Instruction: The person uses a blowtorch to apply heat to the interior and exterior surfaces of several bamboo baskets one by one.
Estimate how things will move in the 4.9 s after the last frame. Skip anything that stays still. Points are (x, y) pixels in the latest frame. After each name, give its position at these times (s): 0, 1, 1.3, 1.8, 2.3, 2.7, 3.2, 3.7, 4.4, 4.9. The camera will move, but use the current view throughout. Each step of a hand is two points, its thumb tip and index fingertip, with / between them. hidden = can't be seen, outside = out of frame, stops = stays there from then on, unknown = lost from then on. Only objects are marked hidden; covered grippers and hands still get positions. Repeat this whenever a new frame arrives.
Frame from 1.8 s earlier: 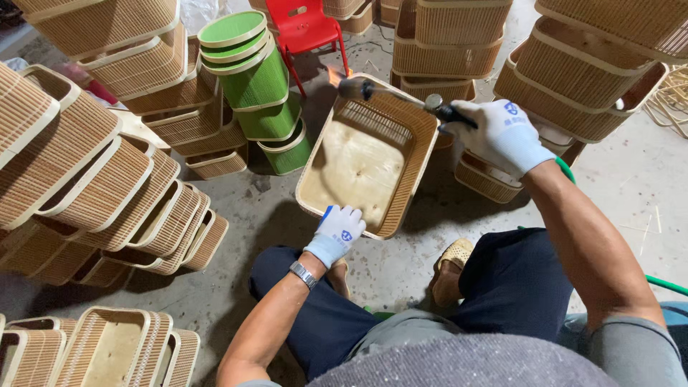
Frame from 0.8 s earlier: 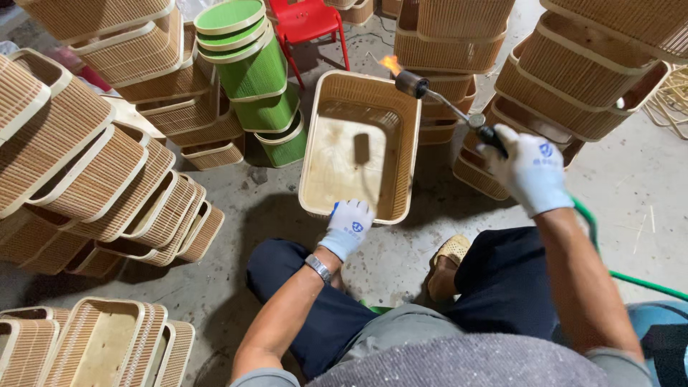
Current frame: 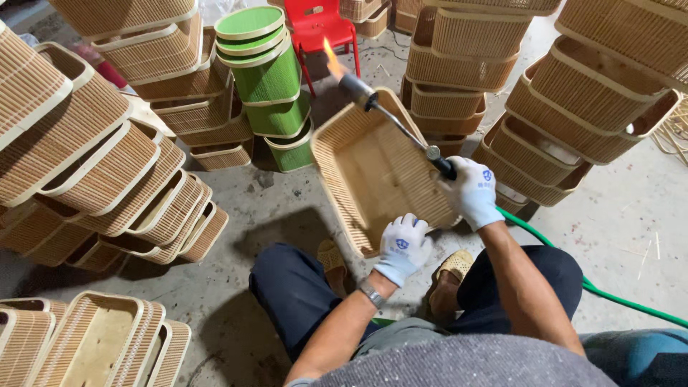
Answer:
gas blowtorch with green hose: (402, 128) (399, 164) (385, 180) (366, 157) (392, 141) (437, 133) (436, 127) (451, 161) (411, 159) (391, 175)
large rectangular bamboo basket: (385, 172) (401, 171) (386, 153) (375, 152) (365, 151) (351, 145) (351, 143) (331, 129) (333, 128) (336, 120)
left hand: (427, 236)/(421, 229) (335, 185)/(335, 186) (325, 178)/(322, 180) (316, 180)/(312, 176) (311, 183)/(304, 170) (301, 183)/(296, 170) (303, 182)/(297, 169) (290, 181)/(288, 172) (289, 171)/(277, 164) (288, 168)/(275, 161)
right hand: (435, 172)/(445, 166) (427, 196)/(439, 190) (417, 196)/(424, 189) (398, 179)/(408, 171) (420, 178)/(427, 162) (458, 170)/(474, 162) (453, 167)/(468, 159) (481, 197)/(491, 176) (434, 183)/(447, 177) (420, 202)/(423, 186)

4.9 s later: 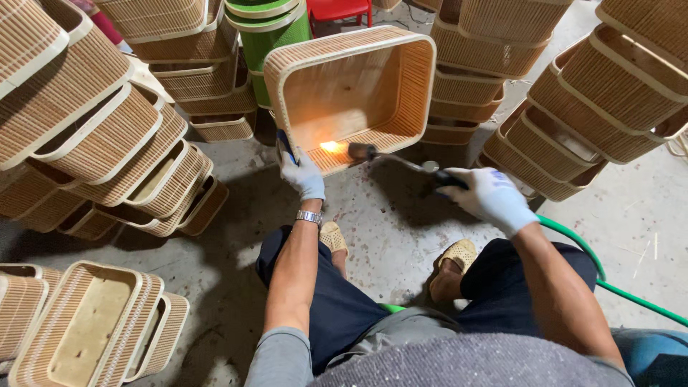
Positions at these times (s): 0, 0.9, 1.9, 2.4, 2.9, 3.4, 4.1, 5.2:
gas blowtorch with green hose: (409, 163) (474, 161) (523, 174) (519, 175) (518, 170) (500, 184) (473, 186) (475, 199)
large rectangular bamboo basket: (350, 99) (317, 92) (345, 114) (364, 119) (378, 134) (364, 153) (376, 176) (371, 149)
left hand: (296, 147)/(282, 138) (274, 149)/(269, 140) (272, 104)/(270, 85) (294, 82)/(307, 53) (352, 81)/(371, 59) (347, 100)/(339, 70) (355, 129)/(360, 147) (310, 131)/(317, 148)
right hand: (437, 194)/(440, 178) (512, 196)/(518, 179) (557, 218)/(556, 204) (557, 220)/(555, 203) (549, 216)/(552, 198) (536, 228)/(541, 206) (520, 222)/(519, 199) (530, 233)/(527, 208)

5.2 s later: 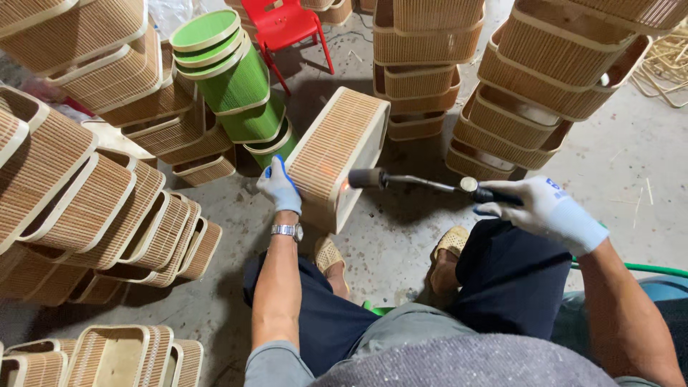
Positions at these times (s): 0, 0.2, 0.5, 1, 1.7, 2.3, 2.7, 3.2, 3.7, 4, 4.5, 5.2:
gas blowtorch with green hose: (434, 185) (463, 147) (487, 118) (500, 91) (500, 116) (465, 167) (441, 179) (438, 115) (480, 144) (475, 111) (411, 157) (410, 166)
large rectangular bamboo basket: (335, 159) (335, 159) (326, 162) (326, 155) (315, 121) (312, 102) (313, 127) (329, 153) (328, 135) (331, 143) (325, 156) (318, 167)
left hand: (273, 156)/(283, 170) (264, 162)/(271, 167) (243, 168)/(247, 168) (237, 176)/(254, 173) (255, 171)/(272, 157) (267, 161)/(277, 145) (255, 166)/(267, 160) (261, 170)/(270, 167) (251, 173)/(262, 168) (251, 174)/(262, 169) (264, 155)/(280, 146) (254, 157)/(277, 147)
right hand: (490, 206)/(484, 183) (514, 182)/(504, 157) (547, 153)/(541, 129) (559, 136)/(558, 113) (550, 160)/(550, 140) (512, 201)/(512, 179) (489, 208)/(487, 186) (479, 155)/(480, 136) (515, 173)/(516, 160) (511, 151)/(513, 136) (464, 186)/(463, 158) (459, 195)/(457, 174)

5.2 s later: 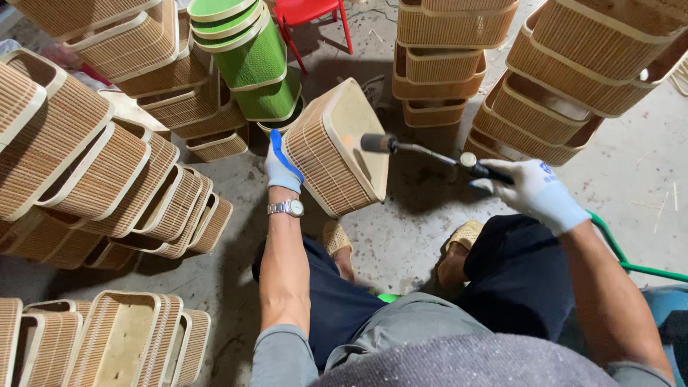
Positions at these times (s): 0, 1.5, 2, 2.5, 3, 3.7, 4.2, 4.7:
gas blowtorch with green hose: (434, 155) (490, 126) (483, 133) (482, 131) (502, 131) (502, 141) (497, 147) (497, 145)
large rectangular bamboo basket: (335, 148) (417, 173) (445, 193) (465, 182) (418, 197) outside hidden hidden
left hand: (271, 133)/(295, 124) (428, 214)/(431, 211) (437, 242)/(440, 238) (464, 229)/(464, 228) (435, 235)/(433, 226) outside unknown
right hand: (483, 190)/(483, 167) (513, 158)/(526, 146) (508, 161)/(516, 154) (505, 159)/(517, 156) (529, 166)/(534, 157) (527, 168)/(531, 167) (516, 173)/(524, 172) (520, 172)/(528, 168)

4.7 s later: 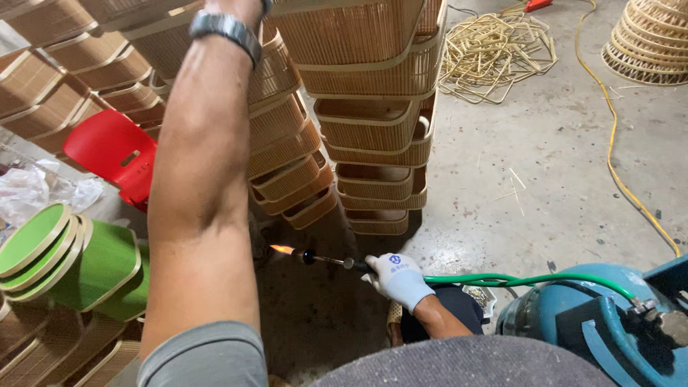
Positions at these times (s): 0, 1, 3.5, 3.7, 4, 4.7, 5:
gas blowtorch with green hose: (333, 261) (330, 257) hidden (252, 309) (224, 356) (237, 373) (241, 360)
left hand: (268, 13)/(254, 6) (142, 352)/(121, 330) outside outside outside outside outside

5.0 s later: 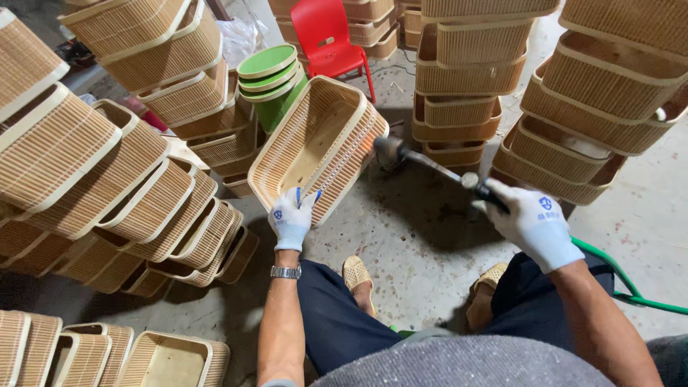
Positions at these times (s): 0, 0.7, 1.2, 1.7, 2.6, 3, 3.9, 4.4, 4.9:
gas blowtorch with green hose: (441, 170) (471, 140) (478, 141) (480, 141) (457, 145) (492, 127) (473, 147) (463, 175) (435, 183)
small rectangular bamboo basket: (318, 151) (348, 186) (346, 182) (346, 182) (334, 178) (344, 182) (306, 157) (297, 143) (295, 156)
left hand: (318, 194)/(300, 201) (302, 189)/(300, 208) (285, 193)/(289, 206) (280, 193)/(287, 200) (272, 191)/(280, 196) (274, 194)/(285, 200) (279, 197)/(293, 188) (275, 192)/(293, 178) (274, 202)/(294, 188)
right hand: (481, 206)/(485, 182) (521, 180)/(517, 153) (533, 174)/(527, 150) (540, 169)/(528, 142) (509, 184)/(510, 153) (545, 161)/(542, 136) (519, 182)/(521, 156) (508, 208)/(508, 185) (474, 210)/(475, 192)

